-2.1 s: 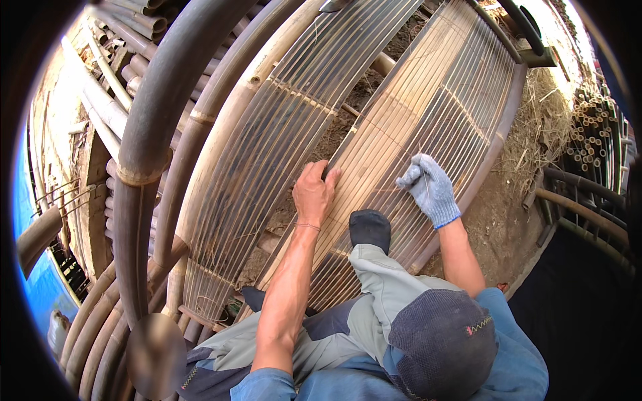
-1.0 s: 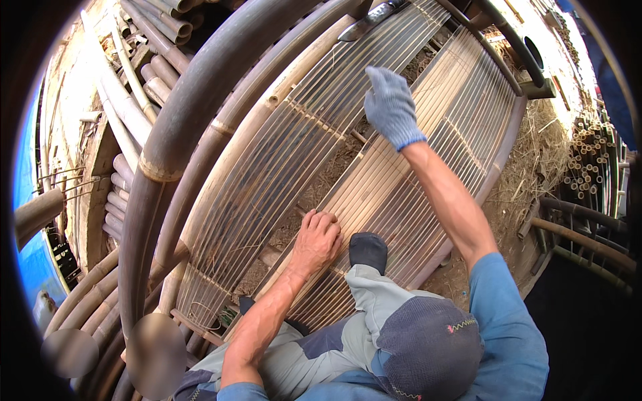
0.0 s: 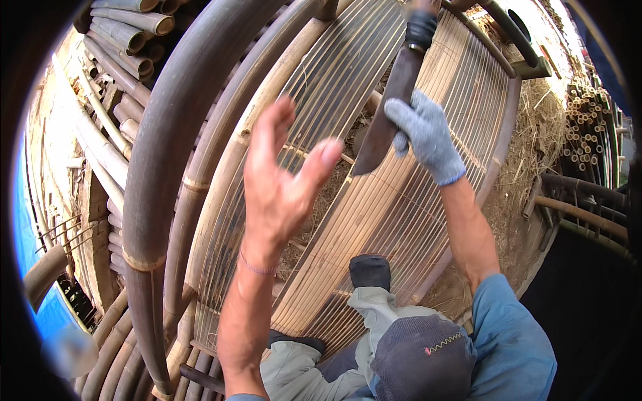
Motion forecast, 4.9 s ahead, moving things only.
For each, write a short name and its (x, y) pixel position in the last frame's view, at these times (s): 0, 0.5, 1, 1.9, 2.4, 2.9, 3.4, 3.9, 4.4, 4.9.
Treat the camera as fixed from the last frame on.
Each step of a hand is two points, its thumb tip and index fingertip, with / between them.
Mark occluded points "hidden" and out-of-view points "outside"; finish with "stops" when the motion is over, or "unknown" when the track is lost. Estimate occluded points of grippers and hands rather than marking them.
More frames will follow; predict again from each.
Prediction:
machete with wooden handle: (403, 80) (420, 92) (307, 168) (229, 253) (291, 186) (269, 218) (326, 146) (337, 65) stops
thin rattan binding strip: hidden hidden hidden hidden hidden hidden hidden hidden (333, 301) (300, 230)
left hand: (333, 148)/(293, 108) (446, 88)/(423, 89) (331, 102)/(323, 115) (216, 227)/(216, 207) (262, 103)/(266, 118) (236, 143)/(243, 164) (285, 34)/(245, 53) (324, 261)/(328, 248) (393, 302)/(392, 300) (289, 261)/(288, 256)
right hand: (388, 100)/(387, 108) (363, 188)/(369, 184) (355, 184)/(363, 183) (334, 221)/(345, 218) (357, 172)/(367, 171) (342, 199)/(353, 198) (312, 208)/(322, 204) (321, 75)/(324, 88) (345, 265)/(345, 277) (350, 152)/(360, 149)

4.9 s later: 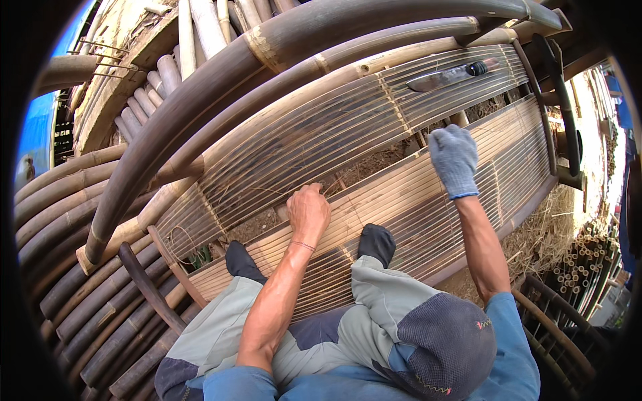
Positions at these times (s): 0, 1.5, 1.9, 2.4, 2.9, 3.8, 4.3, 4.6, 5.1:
thin rattan binding strip: (351, 172) (346, 199) (349, 200) (356, 188) (361, 215) (357, 206) (356, 191) hidden hidden
left hand: (319, 195)/(318, 192) (334, 198)/(334, 201) (338, 202)/(333, 196) (338, 199)/(340, 199) (340, 197)/(339, 195) (316, 236)/(294, 228) (363, 201)/(356, 201) (338, 254)/(344, 241) (240, 283)/(240, 258)
right hand: (431, 137)/(436, 141) (439, 252)/(451, 239) (364, 212)/(375, 215) (375, 182)/(383, 184) (380, 235)/(383, 236) (462, 199)/(463, 208) (384, 200)/(393, 174) (361, 224)/(313, 206) (272, 358)/(284, 331)

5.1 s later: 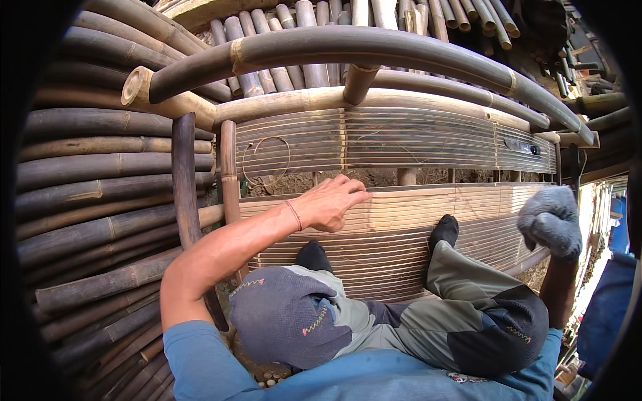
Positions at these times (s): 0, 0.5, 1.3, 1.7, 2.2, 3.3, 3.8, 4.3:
thin rattan binding strip: (267, 158) (267, 158) (321, 217) (358, 233) (349, 186) (317, 197) (381, 236) (327, 205)
left hand: (345, 223)/(364, 197) (346, 213)/(346, 209) (335, 274)/(329, 272) (337, 257)/(334, 254) (289, 185)/(292, 185) (316, 198)/(318, 200) (319, 190)/(316, 195) (319, 200)/(317, 202)

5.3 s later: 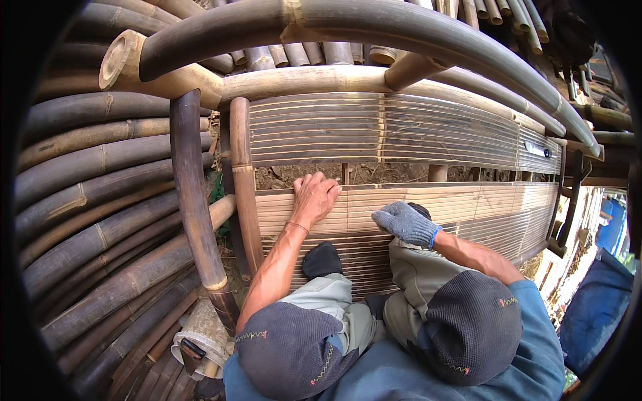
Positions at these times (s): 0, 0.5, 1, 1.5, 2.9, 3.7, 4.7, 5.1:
long thin bamboo slat: hidden (460, 169) (448, 186) (413, 183) (433, 181) (423, 181) (442, 179) (442, 179)
thin rattan binding strip: (357, 206) (369, 202) (381, 197) (394, 193) (361, 196) (349, 203) (414, 210) (353, 196)
left hand: (340, 189)/(337, 185) (326, 176)/(316, 158) (320, 178)/(312, 170) (328, 185)/(322, 175) (354, 189)/(352, 192) (338, 183)/(334, 182) (357, 181)/(354, 176) (344, 181)/(341, 177)
right hand: (380, 213)/(388, 228) (418, 169)/(421, 166) (412, 174)/(413, 180) (469, 177)/(456, 184) (378, 215)/(377, 205) (371, 206)/(387, 188) (525, 263)/(531, 260) (370, 198)/(375, 164)

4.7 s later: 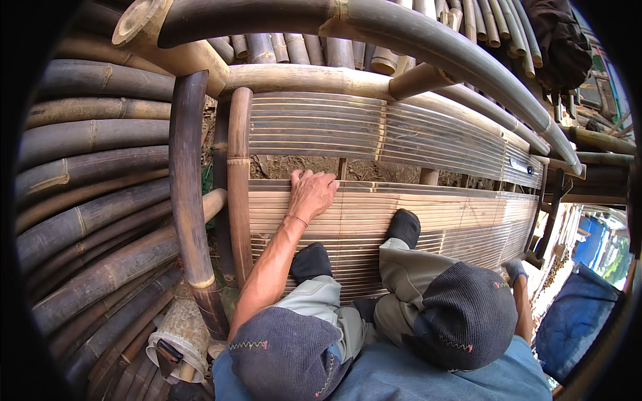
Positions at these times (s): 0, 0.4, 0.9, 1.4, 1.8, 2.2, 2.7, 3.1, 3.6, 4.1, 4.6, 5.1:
thin rattan binding strip: hidden hidden hidden hidden hidden (461, 207) (441, 197) (496, 207) (487, 193) (439, 198) (449, 201) (481, 196)
thin rattan binding strip: (386, 214) (330, 199) (330, 181) (324, 203) (362, 203) hidden hidden hidden hidden hidden hidden hidden
left hand: (335, 183)/(332, 179) (322, 184)/(318, 179) (323, 184)/(319, 182) (321, 185)/(318, 185) (333, 185)/(340, 166) (334, 298)/(330, 283) (432, 207)/(449, 196) (439, 190)/(430, 176) (429, 188)/(414, 181) (432, 192)/(418, 185) (440, 195)/(441, 177) (438, 172)/(443, 167)
right hand: (498, 261)/(504, 258) (349, 200)/(354, 166) (351, 176)/(350, 177) (331, 226)/(336, 227) (391, 216)/(389, 227) (468, 216)/(475, 212) (446, 208)/(446, 209) (531, 221)/(525, 233) (502, 201)/(490, 196) (442, 215)/(438, 217) (459, 218)/(454, 216) (526, 204)/(520, 207)

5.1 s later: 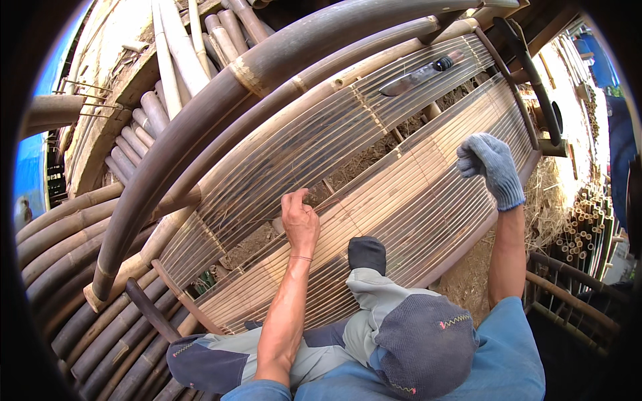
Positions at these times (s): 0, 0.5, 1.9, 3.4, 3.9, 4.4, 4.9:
thin rattan binding strip: (371, 188) (327, 187) (354, 203) (342, 184) (339, 220) (354, 224) (366, 204)
left hand: (303, 202)/(308, 190) (325, 190)/(322, 196) (328, 199)/(326, 206) (331, 201)/(330, 204) (331, 199)/(331, 201) (321, 198)/(318, 195) (343, 155)/(340, 150)
right hand: (469, 136)/(462, 147) (336, 190)/(338, 188) (382, 215)/(391, 194) (375, 152)/(378, 176) (351, 250)/(345, 244) (382, 232)/(380, 235) (468, 241)/(467, 248)

